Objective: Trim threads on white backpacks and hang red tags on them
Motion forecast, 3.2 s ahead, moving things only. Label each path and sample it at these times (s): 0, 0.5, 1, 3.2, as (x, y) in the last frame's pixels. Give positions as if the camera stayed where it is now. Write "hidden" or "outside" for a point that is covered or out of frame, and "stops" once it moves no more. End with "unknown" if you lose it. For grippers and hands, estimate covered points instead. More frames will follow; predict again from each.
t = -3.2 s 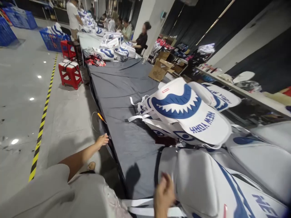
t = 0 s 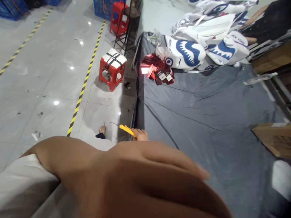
orange tagging gun: hidden (146, 68) (150, 45) hidden

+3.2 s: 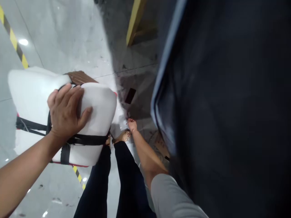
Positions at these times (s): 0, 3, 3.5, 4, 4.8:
shiny red tag: (130, 96) (134, 92) (134, 102) (133, 116) hidden
dark tag with white barcode label: (124, 124) (124, 124) (119, 91) (124, 112) hidden

